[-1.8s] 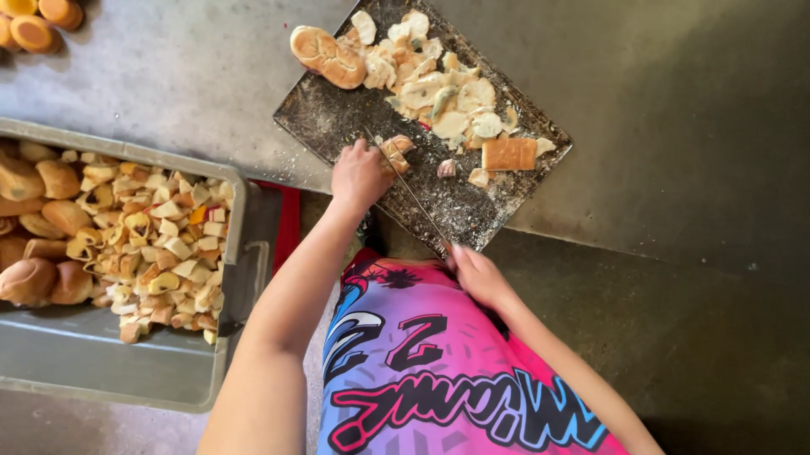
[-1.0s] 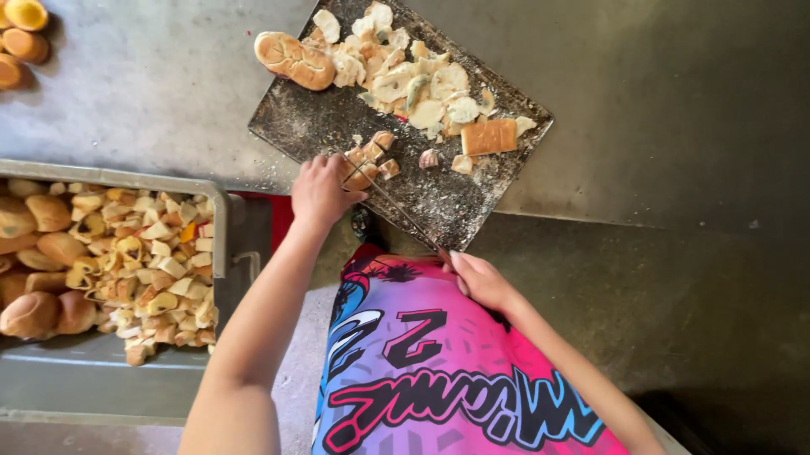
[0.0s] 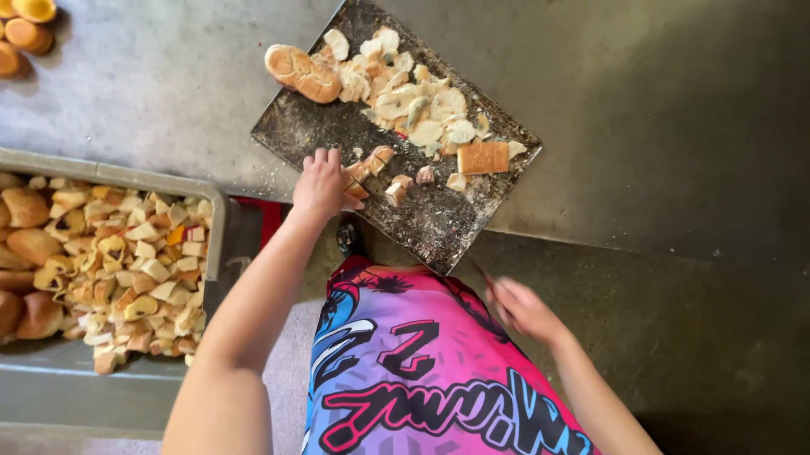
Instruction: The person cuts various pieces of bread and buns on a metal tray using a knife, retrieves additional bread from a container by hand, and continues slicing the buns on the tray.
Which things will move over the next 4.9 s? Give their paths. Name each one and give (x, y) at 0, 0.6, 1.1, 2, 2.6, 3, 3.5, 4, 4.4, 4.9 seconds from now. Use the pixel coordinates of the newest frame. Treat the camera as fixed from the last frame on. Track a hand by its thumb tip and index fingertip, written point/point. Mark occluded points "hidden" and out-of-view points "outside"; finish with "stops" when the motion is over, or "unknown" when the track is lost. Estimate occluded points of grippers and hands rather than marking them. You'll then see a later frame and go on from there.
long bread knife with wooden handle: (466, 257) (377, 104) (403, 109) (456, 119) (465, 195) (371, 180) (358, 172) (423, 254) (475, 254) (486, 242)
chopped brown bread roll: (364, 174) (385, 170) (278, 205) hidden hidden hidden hidden hidden hidden hidden
oval bun with cracked crust: (302, 73) (302, 73) (302, 73) (321, 70) (346, 147) (342, 152) (346, 156) (344, 151) (348, 157) (348, 157)
left hand: (358, 207)/(340, 157) (368, 209)/(380, 149) (290, 245)/(267, 187) (305, 78)/(315, 39) (357, 151)/(307, 117) (343, 186)/(308, 122) (353, 190)/(312, 127) (349, 183)/(314, 126) (314, 147)/(317, 120) (306, 102)/(307, 94)
right hand: (497, 286)/(491, 302) (392, 193)/(403, 169) (297, 226)/(291, 183) (455, 224)/(464, 219) (447, 242)/(449, 236) (421, 221)/(411, 241) (400, 208)/(398, 230) (452, 273)/(444, 290) (513, 296)/(495, 312) (516, 291)/(498, 301)

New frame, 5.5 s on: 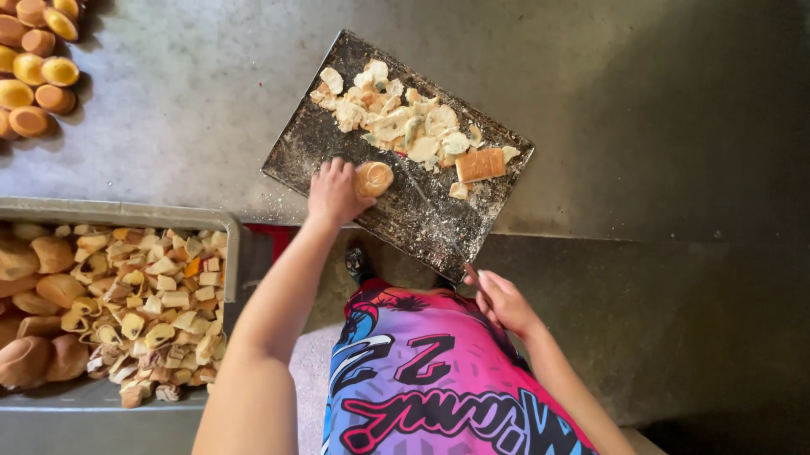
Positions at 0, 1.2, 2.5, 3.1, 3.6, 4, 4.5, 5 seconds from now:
long bread knife with wooden handle: (443, 225) (453, 262) (443, 242) (367, 198) (437, 252) (402, 237) (370, 212) (424, 263)
left hand: (371, 206)/(353, 172) (370, 205)/(349, 168) (370, 220)/(345, 189) (368, 204)/(355, 197) (370, 209)/(349, 181) (363, 207)/(349, 199) stops
right hand: (484, 274)/(468, 283) (500, 306)/(485, 320) (500, 290)/(485, 306) (414, 240)/(410, 254) (491, 301)/(476, 317) (452, 272)/(444, 291) (414, 251)/(410, 268) (473, 299)/(465, 317)

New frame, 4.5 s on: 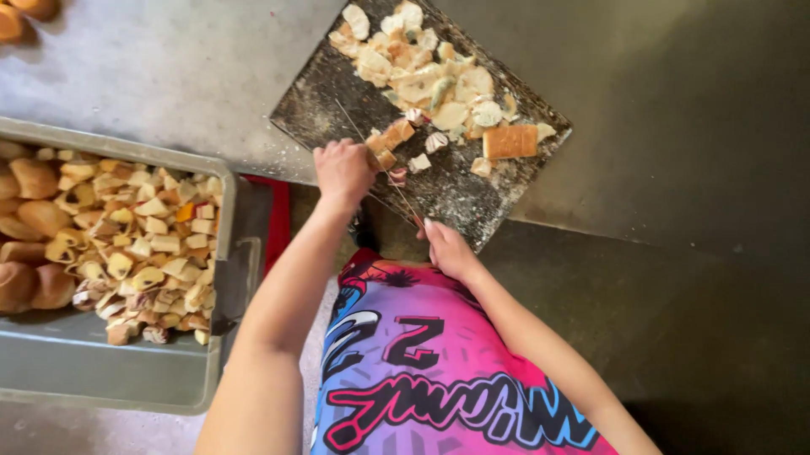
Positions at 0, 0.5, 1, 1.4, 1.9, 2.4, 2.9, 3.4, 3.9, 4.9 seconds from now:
long bread knife with wooden handle: (386, 174) (437, 235) (436, 141) (502, 63) (524, 77) (274, 120) (416, 84) (662, 135) (606, 178) (424, 186)
oval bun with cracked crust: (385, 145) (391, 144) (409, 137) (431, 144) (456, 160) (249, 215) hidden hidden hidden hidden
rectangular orange-crusted bread: (510, 142) (510, 142) (510, 142) (510, 142) (510, 142) (510, 142) (510, 142) (593, 128) (561, 116) (405, 135)
left hand: (370, 166)/(367, 161) (375, 169)/(362, 158) (394, 185)/(405, 109) (407, 187)/(432, 116) (444, 192)/(456, 129) (255, 266)/(204, 197) (155, 296)/(53, 267) (537, 156)/(545, 125) (497, 146)/(494, 112) (399, 172)/(373, 117)
right hand: (429, 222)/(422, 239) (484, 279)/(472, 295) (431, 225)/(455, 204) (472, 165)/(481, 159) (470, 158)/(476, 147) (286, 215)/(273, 179) (440, 161)/(446, 149) (581, 213)/(595, 213) (548, 254)/(555, 252) (474, 231)/(455, 249)

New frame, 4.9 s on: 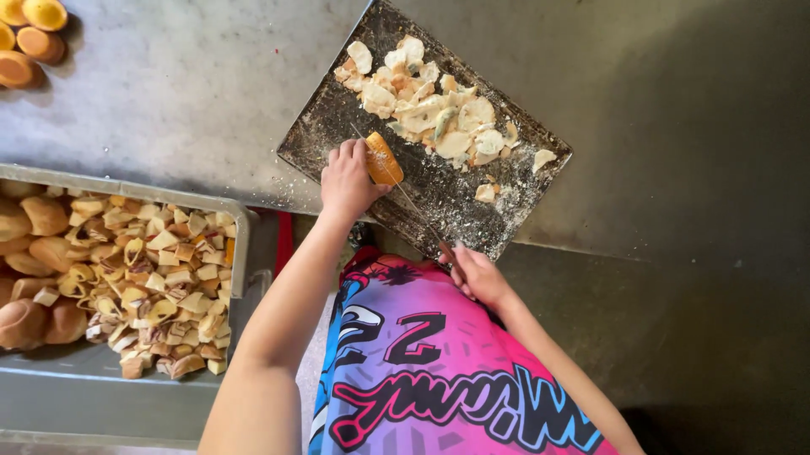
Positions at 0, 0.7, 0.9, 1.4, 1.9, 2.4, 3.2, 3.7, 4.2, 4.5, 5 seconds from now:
long bread knife with wooden handle: (411, 202) (411, 210) (398, 189) (444, 257) (448, 217) (429, 201) (408, 209) (413, 212) (373, 170) (428, 234) (399, 219)
left hand: (387, 190)/(361, 138) (377, 186)/(360, 152) (376, 185)/(363, 156) (368, 193)/(364, 134) (371, 187)/(354, 155) (374, 181)/(361, 152) (364, 170)/(358, 159) (368, 189)/(349, 172) (368, 175)/(359, 167) (379, 179)/(358, 173) (364, 189)/(342, 185)
right hand: (460, 245)/(443, 263) (448, 248)/(443, 268) (434, 231)/(430, 251) (512, 309)/(499, 328) (479, 250)/(464, 268) (470, 240)/(461, 260) (446, 247)/(442, 266) (462, 252)/(452, 273) (422, 214)/(420, 238) (482, 288)/(473, 309) (451, 256)/(443, 277)

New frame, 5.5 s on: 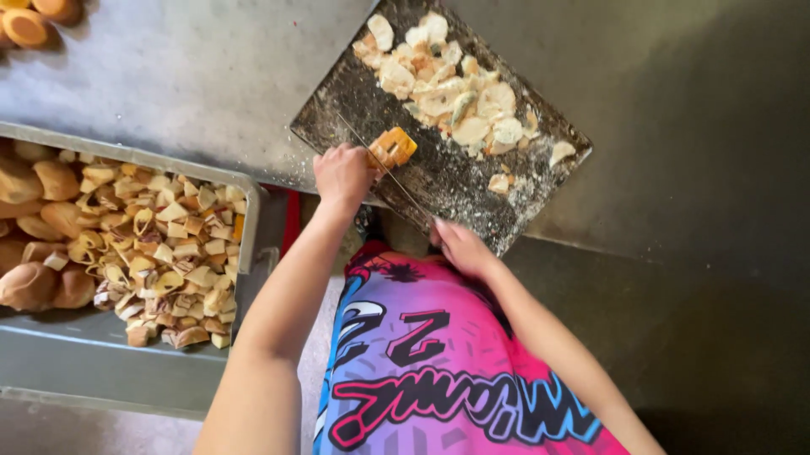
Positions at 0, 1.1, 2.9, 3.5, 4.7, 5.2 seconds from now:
long bread knife with wooden handle: (392, 179) hidden (515, 137) (538, 188) (455, 177) (475, 219)
large round golden bun: (27, 286) (27, 286) hidden (448, 122) stops
golden roll with pale sides: hidden hidden hidden (104, 274) (151, 273) (129, 261)
left hand: (378, 175)/(363, 163) (390, 168)/(377, 135) unknown
right hand: (440, 220)/(435, 243) (399, 140)/(407, 133) (505, 229)/(509, 225) (514, 267)/(513, 265) (419, 271)/(425, 264) (424, 292)/(430, 285)

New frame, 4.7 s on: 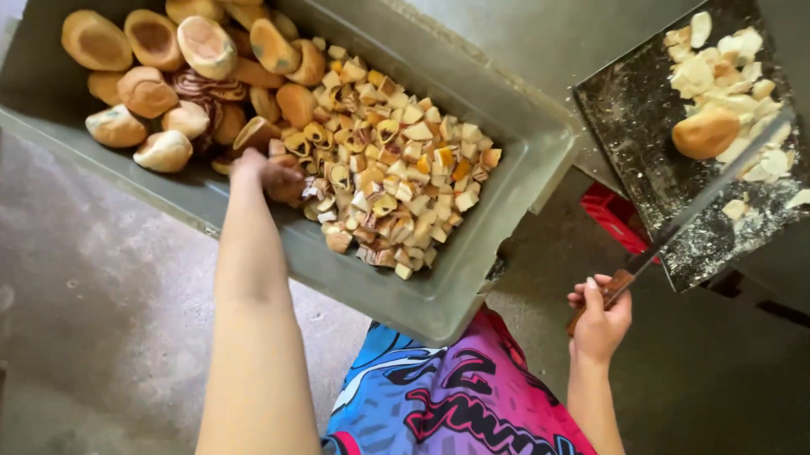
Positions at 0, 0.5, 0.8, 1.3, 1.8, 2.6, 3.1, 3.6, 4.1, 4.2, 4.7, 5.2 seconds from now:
long bread knife with wooden handle: (690, 212) (677, 257) (674, 296) (666, 348) (679, 332) (704, 339) (700, 330) (695, 316) (738, 273) (745, 276) (656, 314) (598, 251)
golden roll with pale sides: (285, 181) (270, 159) (282, 136) (648, 160) (649, 128) stops
squarish brown bread roll: hidden hidden (275, 110) (640, 133) (667, 104) stops
small round golden bun: (296, 104) (296, 104) (296, 104) (296, 104) (296, 104) (341, 92) (353, 91) (283, 85) (630, 211) (664, 248) (716, 243) (686, 217)
round pale-edged bun: (306, 62) (306, 62) (306, 62) (306, 62) (306, 62) (306, 62) (332, 64) (247, 67) (697, 194) (722, 236) (741, 243) (648, 202)
left hand: (292, 180)/(253, 160) (272, 167)/(273, 133) (275, 153)/(278, 122) (647, 170)/(648, 132) (399, 61)/(387, 56) (355, 109)/(326, 81) (365, 81)/(348, 72) (298, 96)/(278, 75) (625, 227)/(630, 184) (663, 255)/(668, 223) (686, 220)/(692, 211) (596, 171)/(631, 176)
right hand: (593, 283)/(600, 279) (582, 304)/(588, 300) (589, 329)/(594, 325) (593, 360)/(595, 355) (604, 346)/(604, 344) (614, 359)/(619, 356) (611, 357)/(616, 353) (604, 344)/(609, 339) (658, 326)/(661, 321) (667, 333)/(669, 326) (633, 342)/(636, 333) (608, 311)/(605, 295)

